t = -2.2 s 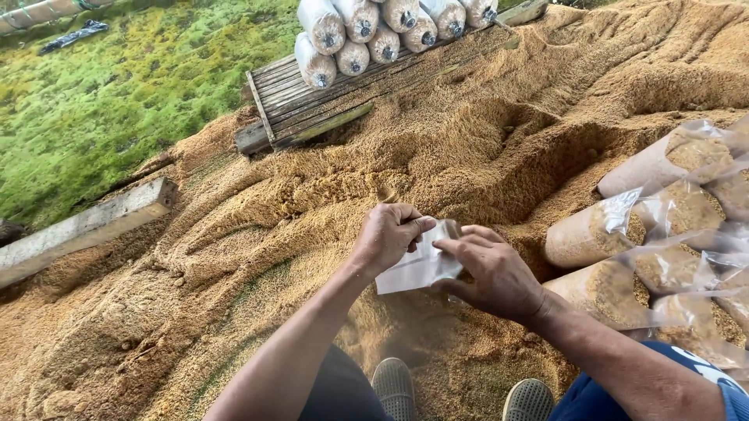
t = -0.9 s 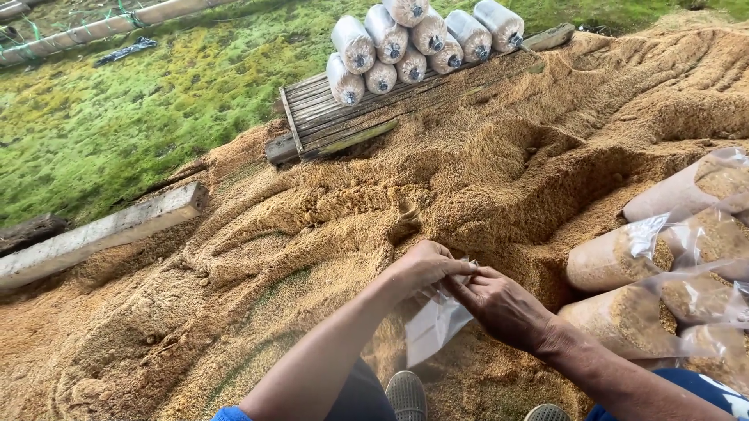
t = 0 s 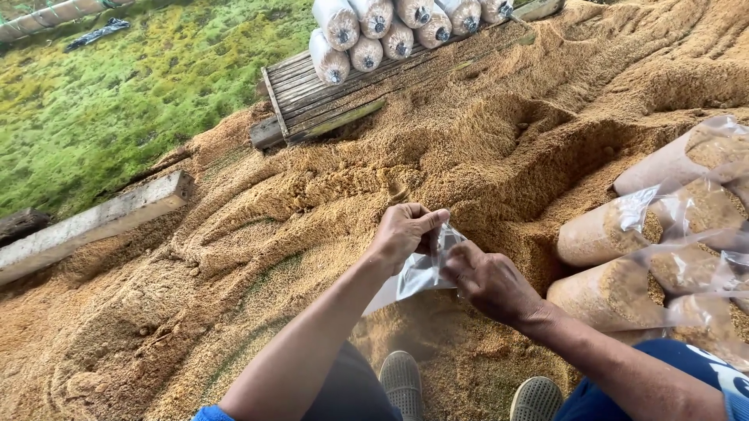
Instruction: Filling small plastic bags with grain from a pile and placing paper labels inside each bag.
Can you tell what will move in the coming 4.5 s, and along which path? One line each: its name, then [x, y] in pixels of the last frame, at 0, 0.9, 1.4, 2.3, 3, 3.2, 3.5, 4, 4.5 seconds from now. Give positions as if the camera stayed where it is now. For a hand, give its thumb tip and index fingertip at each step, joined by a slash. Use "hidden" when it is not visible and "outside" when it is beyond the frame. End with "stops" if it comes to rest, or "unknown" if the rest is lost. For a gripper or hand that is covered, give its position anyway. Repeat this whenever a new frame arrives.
small clear plastic bag: [419, 274] [432, 264] [443, 258] [427, 322] [411, 286] [416, 291] [423, 277] [403, 278] [383, 274]
clear plastic bottle scoop: hidden [511, 293] [511, 293] [511, 293] [511, 293] [511, 293] [511, 293] [492, 290] [470, 305]
left hand: [447, 210]/[436, 228] [429, 219]/[431, 211] [455, 229]/[456, 221] [411, 254]/[420, 244] [425, 227]/[417, 236] [417, 251]/[425, 242] [421, 238]/[418, 236] [415, 241]/[399, 239] [369, 230]/[377, 228]
right hand: [442, 267]/[449, 251] [418, 301]/[431, 264] [457, 253]/[459, 238] [451, 309]/[446, 306] [438, 309]/[443, 312] [437, 300]/[430, 299] [437, 309]/[430, 311] [529, 296]/[509, 276] [485, 331]/[494, 311]

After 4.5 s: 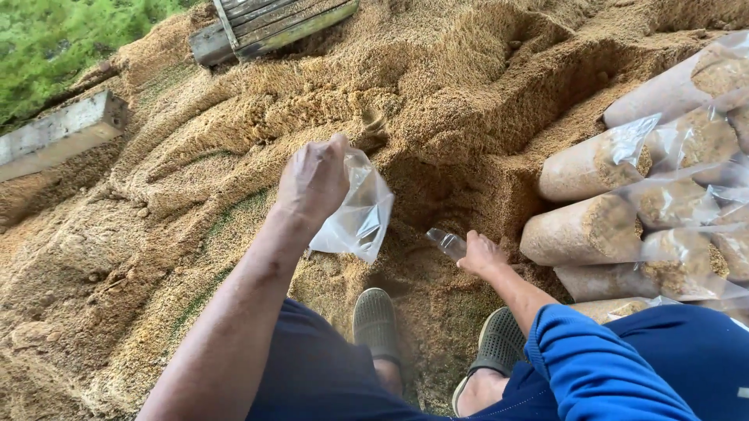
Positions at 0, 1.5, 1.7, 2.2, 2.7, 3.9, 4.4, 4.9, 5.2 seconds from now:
small clear plastic bag: [357, 213] [350, 180] [347, 184] [345, 188] [355, 188] [394, 198] [379, 207] [375, 207] [369, 208]
clear plastic bottle scoop: [451, 244] [502, 219] [500, 211] [492, 185] [474, 171] [443, 151] [373, 185] [367, 191] [414, 171]
left hand: [340, 163]/[349, 159] [332, 135]/[329, 137] [327, 138]/[326, 140] [326, 142]/[327, 147] [334, 144]/[336, 152] [395, 162]/[381, 170] [379, 168]/[373, 173] [372, 175]/[369, 179] [377, 173]/[355, 188]
right hand: [461, 266]/[471, 247] [506, 242]/[520, 232] [512, 233]/[520, 229] [496, 207]/[509, 195] [470, 194]/[483, 179] [486, 172]/[480, 142] [436, 175]/[421, 162] [440, 171]/[425, 153] [482, 170]/[460, 132]

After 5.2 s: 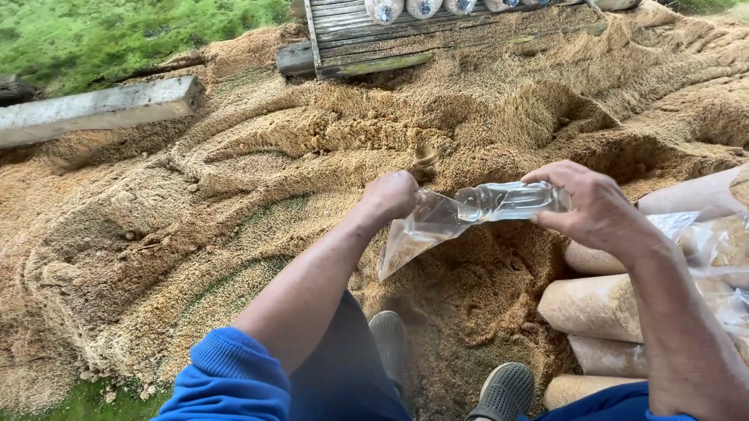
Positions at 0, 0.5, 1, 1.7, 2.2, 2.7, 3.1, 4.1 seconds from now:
small clear plastic bag: [419, 232] [421, 231] [424, 236] [439, 240] [455, 249] [448, 246] [448, 239] [448, 250]
clear plastic bottle scoop: [510, 201] [476, 273] [463, 269] [459, 277] [525, 229] [496, 275] [484, 247] [529, 211]
left hand: [433, 201]/[412, 210] [419, 197]/[412, 208] [423, 198]/[419, 207] [427, 224]/[425, 224] [464, 201]/[453, 232] [423, 237]/[413, 250] [419, 231]/[413, 240] [431, 232]/[430, 235]
right hand: [540, 219]/[526, 182] [509, 280]/[477, 253] [498, 276]/[467, 254] [494, 285]/[460, 262] [530, 237]/[537, 225] [498, 294]/[504, 291] [481, 255]/[488, 249] [536, 246]/[537, 214]

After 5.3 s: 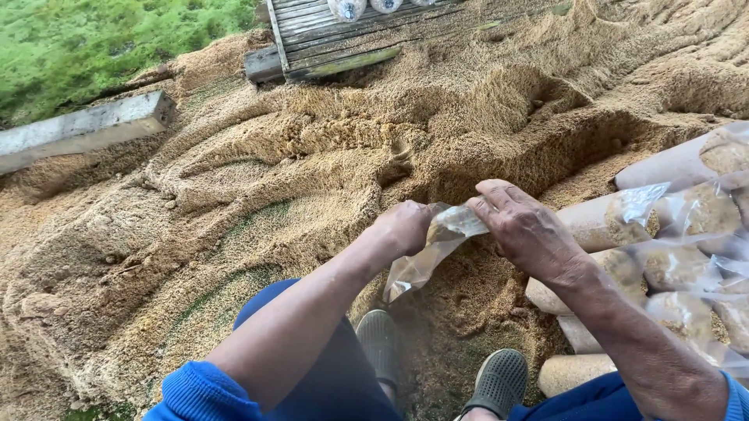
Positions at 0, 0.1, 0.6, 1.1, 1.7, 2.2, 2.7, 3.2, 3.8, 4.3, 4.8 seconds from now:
small clear plastic bag: [421, 257] [419, 259] [426, 247] [426, 239] [445, 238] [450, 250] [442, 257] [427, 269] [427, 265] [439, 262] [435, 252]
clear plastic bottle scoop: [463, 220] [468, 220] [510, 240] [495, 247] [480, 230] [478, 207] [513, 203] [489, 238] [468, 229] [506, 196] [490, 204]
left hand: [419, 237]/[420, 243] [422, 238]/[423, 243] [400, 251]/[404, 251] [400, 235]/[398, 239] [414, 252]/[410, 255] [426, 239]/[428, 254] [435, 243]/[437, 241] [432, 271]/[430, 249] [426, 260]/[422, 243] [419, 231]/[431, 241] [400, 237]/[409, 250]
right hand: [496, 219]/[473, 199] [496, 216]/[473, 195] [520, 260]/[532, 250] [503, 259]/[508, 262] [481, 242]/[490, 233] [486, 232]/[494, 216] [533, 228]/[528, 210] [520, 252]/[509, 230] [505, 220]/[488, 217] [536, 222]/[528, 201] [516, 228]/[513, 210]

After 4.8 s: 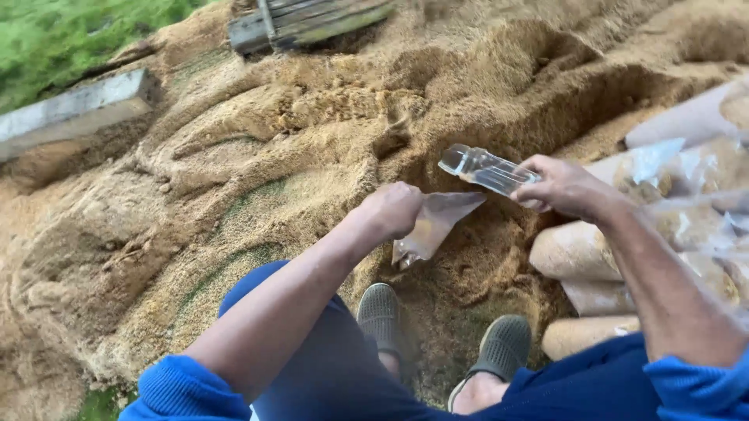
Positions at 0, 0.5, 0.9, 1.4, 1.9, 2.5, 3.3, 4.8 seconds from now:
small clear plastic bag: [433, 225] [433, 229] [444, 235] [448, 235] [458, 257] [452, 268] [441, 255] [433, 252]
clear plastic bottle scoop: [489, 172] [455, 181] [463, 177] [493, 210] [483, 223] [456, 205] [499, 176] [482, 237]
left hand: [396, 210]/[406, 224] [416, 212]/[417, 215] [415, 216]/[422, 218] [424, 230]/[408, 224] [418, 259]/[416, 259] [407, 276]/[414, 256] [439, 248]/[432, 240] [420, 226]/[431, 223]
right hand: [516, 195]/[514, 177] [478, 207]/[475, 199] [478, 209]/[474, 195] [512, 235]/[517, 227] [495, 240]/[499, 241] [456, 215]/[462, 210] [518, 202]/[517, 175] [511, 246]/[502, 212]

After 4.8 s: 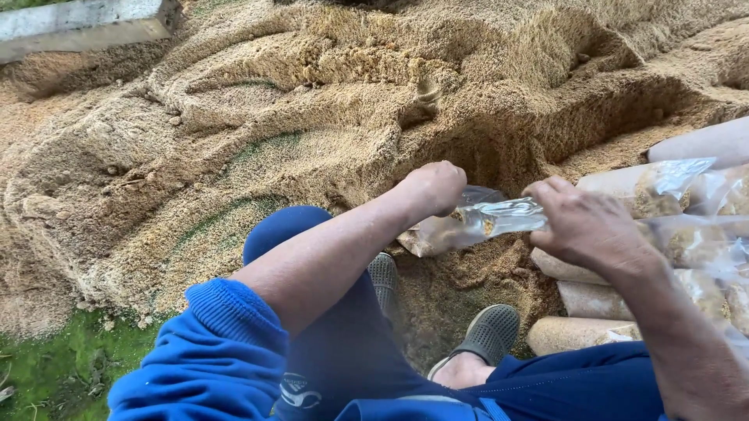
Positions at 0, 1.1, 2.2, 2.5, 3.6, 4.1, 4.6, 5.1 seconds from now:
small clear plastic bag: [447, 227] [474, 206] [467, 214] [463, 223] [480, 227] [488, 222] [479, 218] [476, 215]
clear plastic bottle scoop: [503, 218] [477, 238] [464, 258] [533, 203] [527, 195] [509, 171] [522, 148] [568, 171]
left hand: [440, 198]/[450, 198] [478, 173]/[502, 175] [449, 189]/[443, 195] [447, 188]/[447, 187] [431, 211]/[434, 223] [431, 228]/[437, 225] [448, 200]/[442, 205] [463, 178]/[472, 201]
right hand: [533, 231]/[528, 196] [522, 262]/[512, 217] [513, 266]/[491, 234] [573, 232]/[555, 202] [530, 209]/[535, 206] [512, 182]/[517, 178] [532, 178]/[533, 164] [584, 204]/[573, 183]

